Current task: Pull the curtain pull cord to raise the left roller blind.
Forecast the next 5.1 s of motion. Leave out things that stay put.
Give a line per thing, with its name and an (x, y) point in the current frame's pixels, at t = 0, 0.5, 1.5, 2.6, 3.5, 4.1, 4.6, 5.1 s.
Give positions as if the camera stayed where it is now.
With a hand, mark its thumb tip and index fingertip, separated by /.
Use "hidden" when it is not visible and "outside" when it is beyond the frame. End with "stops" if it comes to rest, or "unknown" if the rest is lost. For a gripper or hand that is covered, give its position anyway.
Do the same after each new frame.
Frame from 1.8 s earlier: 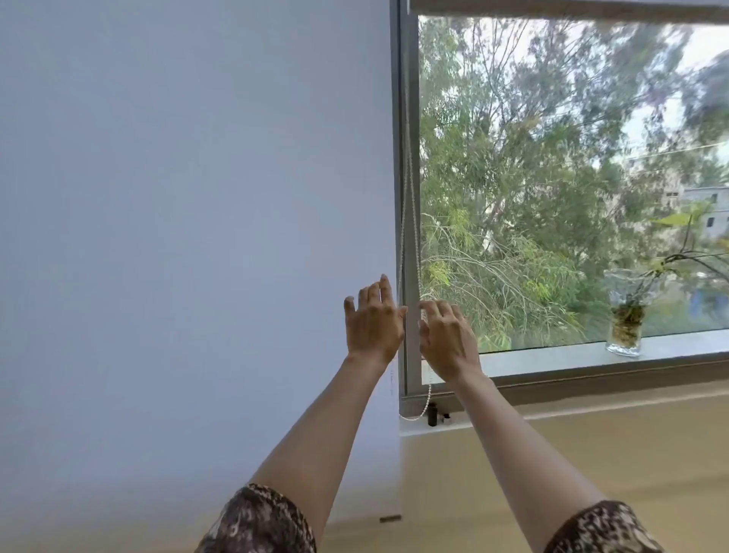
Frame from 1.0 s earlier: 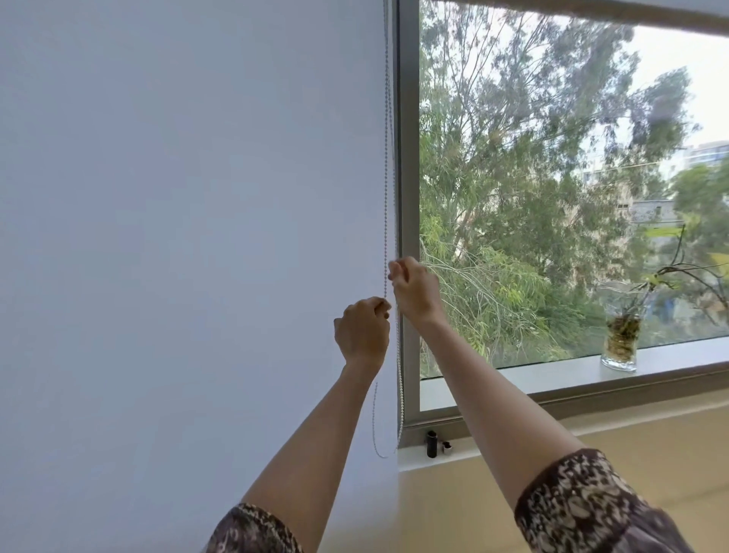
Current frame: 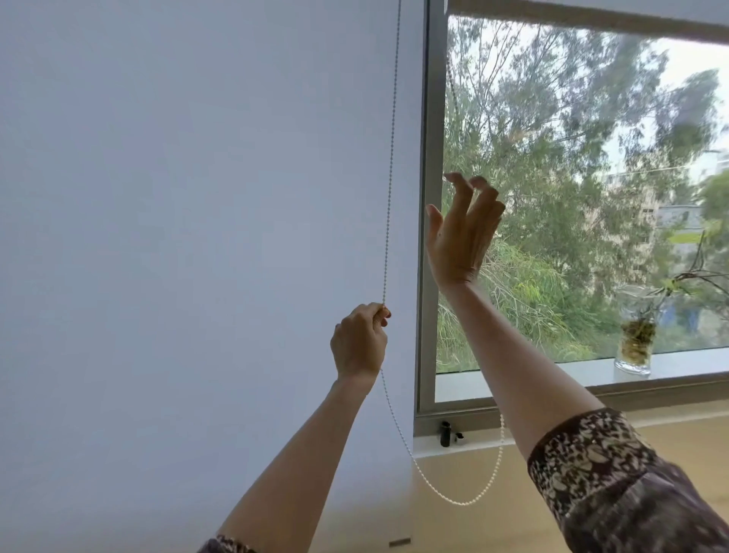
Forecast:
white beaded pull cord: (385, 274) (363, 264) (420, 269) (435, 241) (416, 279) (451, 293) (471, 264) (480, 242)
white roller blind: (208, 274) (208, 274) (206, 273) (198, 263) (165, 256) (140, 236) (157, 218) (155, 184)
left hand: (374, 314)/(385, 313) (350, 304)/(362, 304) (405, 279)/(398, 274) (424, 256)/(444, 260) (400, 317)/(424, 319) (418, 362)/(443, 375) (415, 306)/(429, 305) (458, 277)/(481, 273)
right hand: (435, 198)/(458, 175) (432, 213)/(418, 221) (434, 291)/(421, 295) (418, 399)/(417, 413) (446, 277)/(420, 282) (445, 221)/(425, 218) (457, 290)/(443, 300) (458, 388)/(445, 406)

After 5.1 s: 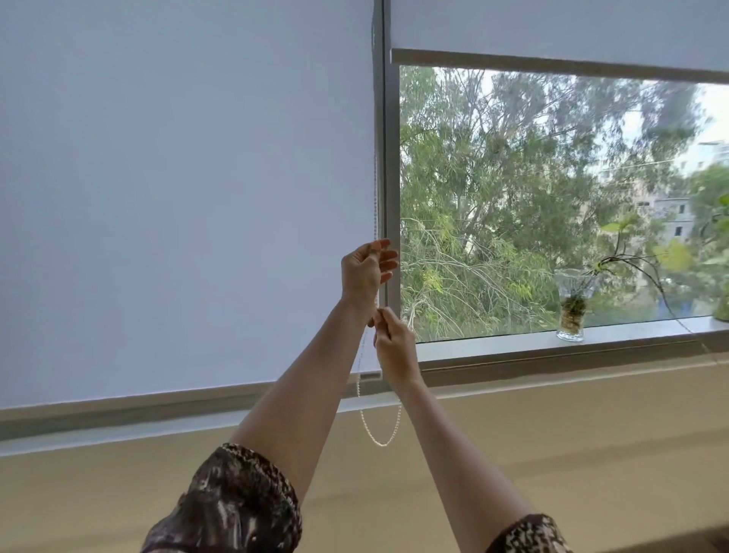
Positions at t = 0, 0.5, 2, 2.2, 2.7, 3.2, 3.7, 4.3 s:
white beaded pull cord: (377, 228) (371, 242) (405, 235) (409, 218) (395, 199) (380, 216) (399, 201) (396, 194)
white roller blind: (188, 196) (153, 189) (53, 110) (38, 77) outside outside outside outside
left hand: (377, 251)/(393, 249) (365, 295)/(384, 297) (365, 302)/(380, 299) (379, 267)/(393, 271) (395, 239)/(412, 243) (368, 364)/(399, 366) (389, 431)/(424, 450) (364, 306)/(393, 310)
right hand: (382, 322)/(371, 331) (381, 350)/(366, 357) (415, 272)/(396, 286) (412, 297)/(394, 311) (397, 365)/(382, 390) (388, 459)/(370, 482) (411, 228)/(387, 234) (398, 308)/(374, 322)

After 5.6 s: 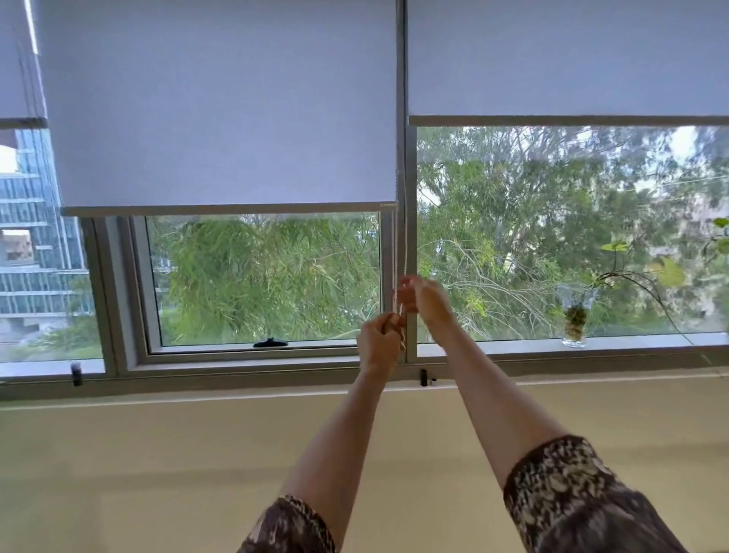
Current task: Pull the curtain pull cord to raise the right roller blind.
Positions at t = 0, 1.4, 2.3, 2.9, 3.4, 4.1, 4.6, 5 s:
white beaded pull cord: (400, 234) (399, 231) (399, 215) (397, 221) (401, 220) (397, 221) (404, 224) (401, 211)
white roller blind: (221, 107) (219, 80) (212, 49) (218, 47) (236, 44) (213, 12) (217, 7) outside
left hand: (392, 330)/(407, 329) (396, 273)/(410, 269) (405, 338)/(417, 342) (398, 216)/(411, 229) (399, 253)/(415, 245) (407, 317)/(424, 317) (398, 239)/(416, 251) (399, 254)/(415, 247)
right hand: (413, 282)/(397, 285) (400, 346)/(392, 362) (399, 232)/(383, 239) (392, 291)/(377, 302) (402, 337)/(389, 346) (414, 225)/(398, 231) (401, 291)/(387, 297) (402, 328)/(391, 340)

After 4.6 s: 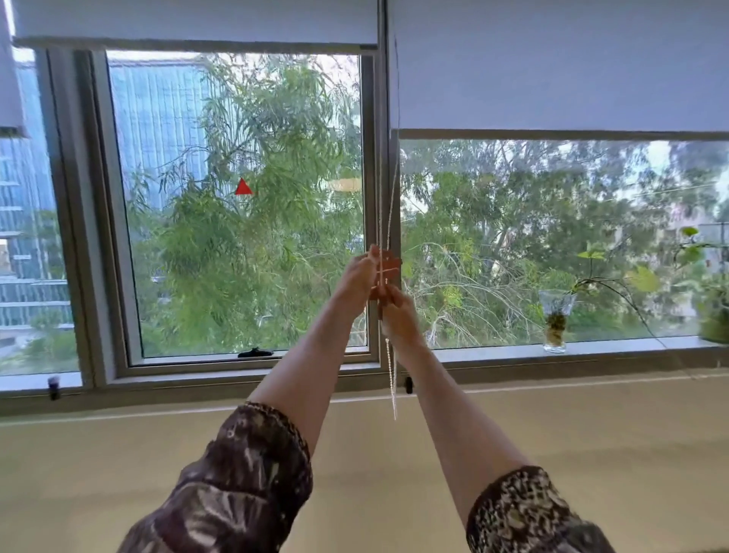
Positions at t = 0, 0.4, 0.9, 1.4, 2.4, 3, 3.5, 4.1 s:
white beaded pull cord: (382, 234) (378, 221) (373, 193) (370, 182) (387, 180) (378, 205) (382, 170) (392, 153)
white roller blind: (195, 26) outside outside outside outside outside outside outside
left hand: (376, 249)/(394, 260) (377, 263)/(392, 256) (365, 316)/(380, 306) (359, 294)/(381, 303) (383, 271)/(398, 264) (399, 329)/(421, 319) (370, 246)/(388, 257) (394, 282)/(413, 268)
right hand: (379, 299)/(365, 305) (381, 336)/(369, 348) (382, 259)/(367, 279) (372, 220)/(356, 221) (388, 334)/(380, 345) (404, 229)/(389, 229) (379, 268)/(365, 268) (396, 314)/(386, 322)

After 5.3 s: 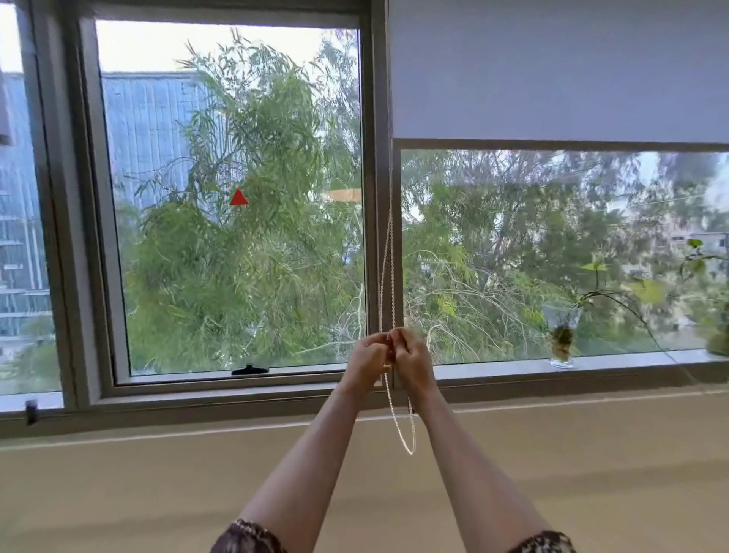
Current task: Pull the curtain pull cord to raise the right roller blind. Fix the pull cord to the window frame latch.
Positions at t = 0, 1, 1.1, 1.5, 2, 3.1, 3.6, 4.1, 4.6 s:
white beaded pull cord: (390, 257) (368, 278) (367, 280) (369, 272) (373, 286) (394, 299) (379, 315) (390, 325) (388, 329)
left hand: (389, 356)/(407, 345) (363, 346)/(371, 340) (360, 351)/(370, 346) (367, 368)/(376, 368) (366, 364)/(370, 363) (394, 380)/(396, 378) (378, 386)/(378, 383) (382, 391)/(381, 388) (388, 393)/(387, 389)
right hand: (395, 335)/(384, 342) (379, 364)/(367, 368) (381, 335)/(370, 342) (367, 293)/(357, 299) (372, 330)/(365, 339) (395, 331)/(390, 332) (418, 378)/(417, 378) (423, 409)/(419, 404) (416, 402)/(417, 398)

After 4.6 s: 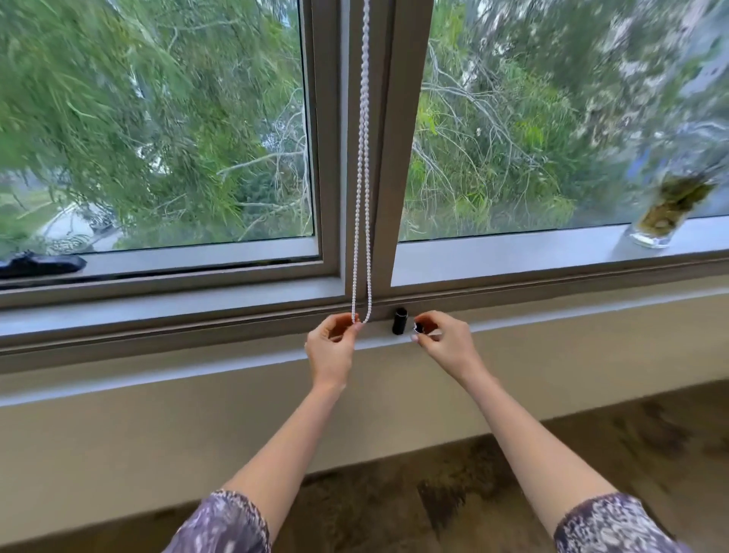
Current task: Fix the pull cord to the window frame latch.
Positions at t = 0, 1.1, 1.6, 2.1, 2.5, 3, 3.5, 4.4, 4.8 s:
white beaded pull cord: (364, 177) (401, 194) (403, 190) (395, 188) (393, 189) (431, 185) (465, 181) (429, 194) (399, 207)
small black binder clip: (421, 328) (372, 350) (371, 358) (367, 356) (371, 349) (401, 332) (424, 312) (390, 335) (365, 352)
black cylindrical latch piece: (399, 322) (399, 322) (399, 322) (399, 322) (399, 322) (399, 322) (398, 323) (375, 345) (350, 359)
left hand: (361, 326)/(359, 320) (372, 360)/(367, 352) (376, 368)/(372, 352) (374, 362)/(375, 347) (375, 361)/(375, 345) (395, 346)/(393, 327) (407, 327)/(392, 315) (379, 348)/(375, 335) (347, 367)/(350, 349)
right hand: (415, 337)/(417, 327) (373, 358)/(365, 340) (381, 362)/(365, 352) (378, 359)/(368, 342) (373, 359)/(375, 334) (399, 339)/(401, 329) (418, 318)/(421, 309) (389, 343)/(386, 330) (364, 362)/(363, 347)

